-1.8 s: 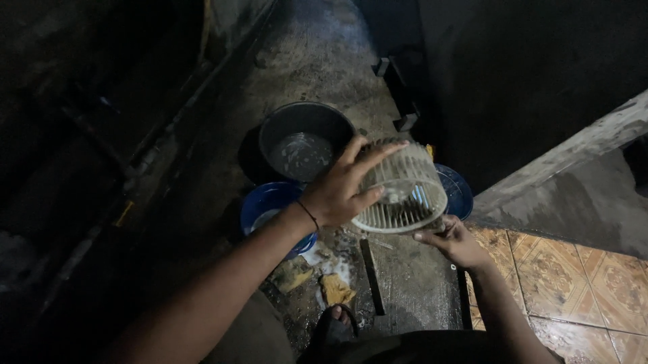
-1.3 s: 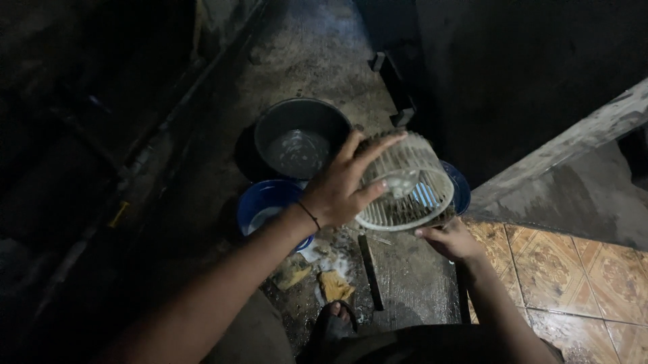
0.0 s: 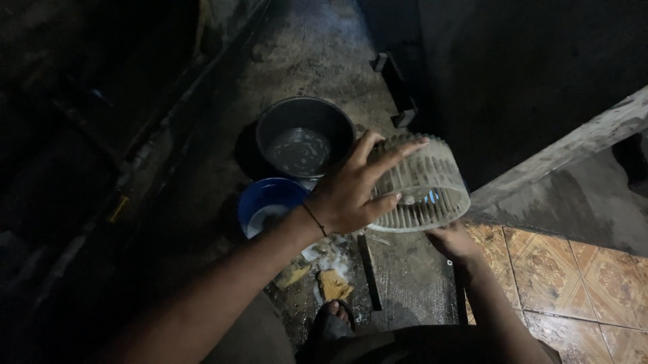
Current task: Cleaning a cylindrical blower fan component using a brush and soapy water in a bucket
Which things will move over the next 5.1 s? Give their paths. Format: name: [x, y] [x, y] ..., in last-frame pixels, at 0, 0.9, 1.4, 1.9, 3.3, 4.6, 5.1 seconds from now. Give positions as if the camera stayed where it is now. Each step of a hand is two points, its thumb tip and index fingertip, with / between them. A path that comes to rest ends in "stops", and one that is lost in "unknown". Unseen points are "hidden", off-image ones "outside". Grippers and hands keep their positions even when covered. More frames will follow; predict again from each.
white cylindrical blower fan wheel: [417, 183] [413, 181] [405, 170] [407, 171] [413, 173] [408, 164] [426, 172]
scrub brush: hidden [464, 214] [444, 213] [444, 210] [422, 220] [426, 214] [409, 226]
left hand: [396, 194]/[418, 143] [385, 182]/[406, 134] [383, 175]/[398, 123] [387, 177]/[401, 125] [398, 196]/[414, 136] [385, 185]/[398, 135] [398, 193]/[420, 139]
right hand: [426, 233]/[426, 210] [433, 225]/[429, 211] [431, 223]/[437, 205] [426, 209]/[429, 204] [390, 210]/[411, 194] [420, 229]/[423, 210] [410, 216]/[410, 194]

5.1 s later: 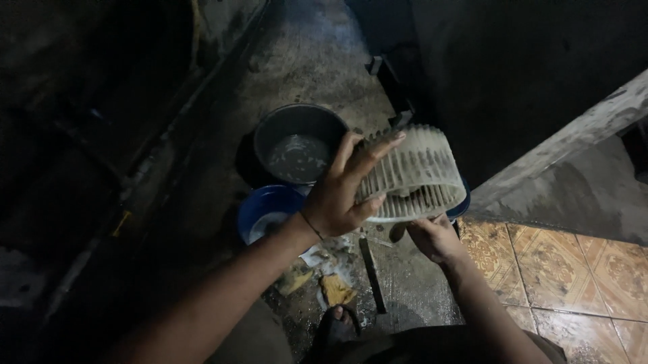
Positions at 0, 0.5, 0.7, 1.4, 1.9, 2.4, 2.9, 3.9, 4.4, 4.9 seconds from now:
white cylindrical blower fan wheel: [410, 175] [410, 165] [410, 176] [401, 158] [416, 180] [419, 195] [423, 181] [407, 176] [415, 184] [427, 192]
scrub brush: [405, 227] [413, 222] [398, 228] [406, 212] [386, 234] [372, 247] [377, 236] [376, 232] [387, 236] [377, 237]
left hand: [384, 197]/[401, 143] [377, 179]/[389, 125] [384, 197]/[397, 148] [371, 185]/[379, 126] [366, 204]/[385, 148] [373, 208]/[392, 154] [384, 192]/[392, 141] [374, 184]/[376, 132] [380, 192]/[385, 140] [389, 209]/[401, 151]
right hand: [405, 218]/[404, 196] [414, 224]/[404, 200] [405, 205]/[402, 191] [398, 215]/[399, 210] [409, 229]/[408, 215] [388, 229]/[388, 214] [385, 230]/[386, 215] [374, 234]/[376, 216] [378, 228]/[380, 229] [379, 226]/[378, 216]

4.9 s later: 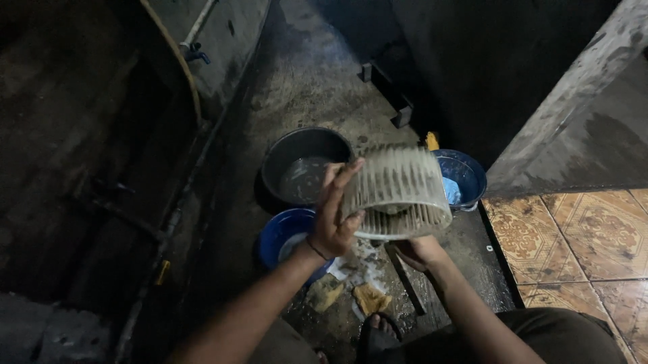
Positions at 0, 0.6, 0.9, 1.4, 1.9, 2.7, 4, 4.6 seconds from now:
white cylindrical blower fan wheel: [395, 192] [387, 187] [387, 190] [398, 194] [397, 191] [397, 193] [381, 183] [380, 194]
scrub brush: [383, 241] [378, 243] [378, 248] hidden hidden hidden [377, 238] [410, 215]
left hand: [363, 216]/[362, 160] [352, 215]/[349, 158] [349, 218]/[345, 161] [360, 217]/[355, 164] [362, 213]/[355, 157] [362, 212]/[358, 160] [347, 199]/[344, 149] [372, 223]/[360, 149]
right hand: [382, 230]/[380, 220] [396, 230]/[388, 232] [394, 234]/[388, 233] [391, 230]/[387, 226] [384, 231]/[381, 221] [371, 233]/[369, 217] [365, 233]/[373, 236] [395, 234]/[395, 208]

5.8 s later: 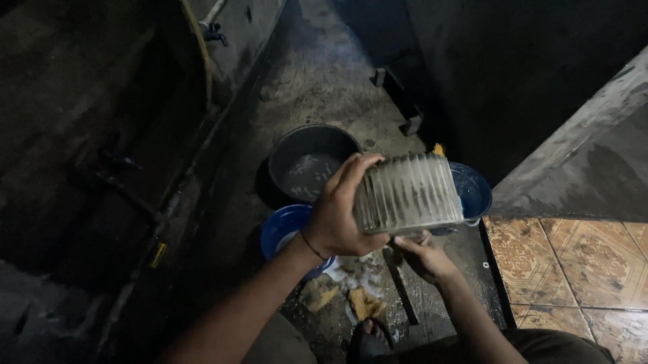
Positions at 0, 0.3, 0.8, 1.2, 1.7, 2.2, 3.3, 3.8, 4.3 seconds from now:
white cylindrical blower fan wheel: [408, 193] [385, 182] [342, 167] [331, 164] [350, 162] [366, 178] [369, 179] stops
scrub brush: [407, 241] hidden hidden hidden [366, 218] [375, 228] [359, 229] [353, 232] [353, 234]
left hand: [395, 237]/[384, 158] [378, 219]/[364, 147] [336, 202]/[324, 141] [315, 197]/[304, 142] [330, 184]/[307, 136] [343, 195]/[327, 146] [350, 202]/[338, 145] [346, 202]/[333, 145] [347, 206]/[339, 147]
right hand: [396, 239]/[405, 239] [384, 224]/[380, 238] [319, 220]/[321, 229] [317, 215]/[321, 221] [354, 220]/[359, 216] [363, 225]/[367, 205] [360, 209]/[367, 197] [354, 213]/[362, 208] [344, 210]/[362, 209]

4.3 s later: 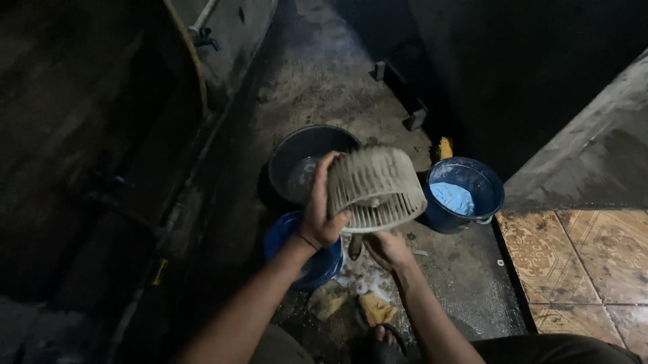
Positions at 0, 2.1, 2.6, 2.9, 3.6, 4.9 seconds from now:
white cylindrical blower fan wheel: [376, 189] [369, 188] [376, 184] [383, 187] [393, 193] [368, 184]
scrub brush: [359, 241] [378, 237] [375, 242] [370, 243] [362, 240] [364, 235]
left hand: [351, 216]/[339, 152] [340, 214]/[341, 149] [351, 205]/[341, 151] [352, 208]/[345, 149] [367, 217]/[358, 150] [342, 206]/[337, 148]
right hand: [349, 217]/[368, 212] [379, 237]/[379, 220] [366, 233]/[380, 221] [366, 232]/[372, 215] [361, 220]/[368, 210] [370, 226]/[377, 213]

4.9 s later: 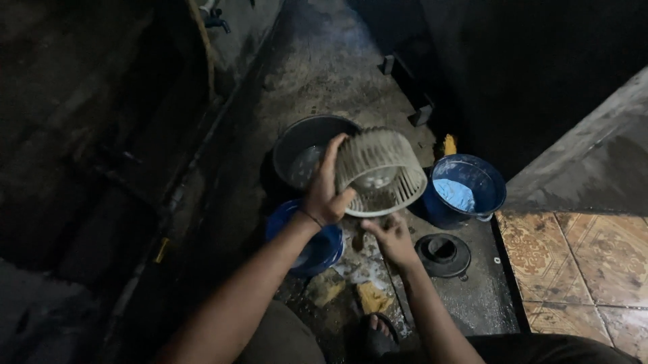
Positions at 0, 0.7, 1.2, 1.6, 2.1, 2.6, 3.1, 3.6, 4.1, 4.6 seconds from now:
white cylindrical blower fan wheel: [380, 173] [379, 169] [386, 185] [393, 187] [391, 182] [395, 181] [400, 183] [388, 177] [398, 182] [401, 180]
scrub brush: [371, 224] [377, 221] [378, 230] [382, 231] [378, 232] [372, 235] [370, 235] [394, 227] [375, 232] [377, 231]
left hand: [353, 193]/[351, 136] [346, 187]/[344, 129] [358, 208]/[359, 146] [365, 213]/[366, 145] [362, 203]/[360, 139] [363, 199]/[360, 135] [368, 204]/[363, 138] [358, 198]/[350, 135] [368, 204]/[362, 138] [369, 202]/[363, 137]
right hand: [377, 216]/[384, 204] [361, 221]/[366, 200] [367, 234]/[367, 219] [376, 231]/[381, 216] [381, 230]/[397, 210] [375, 214]/[395, 202] [386, 218]/[390, 200] [379, 226]/[390, 197] [384, 222]/[390, 201] [383, 222]/[397, 207]

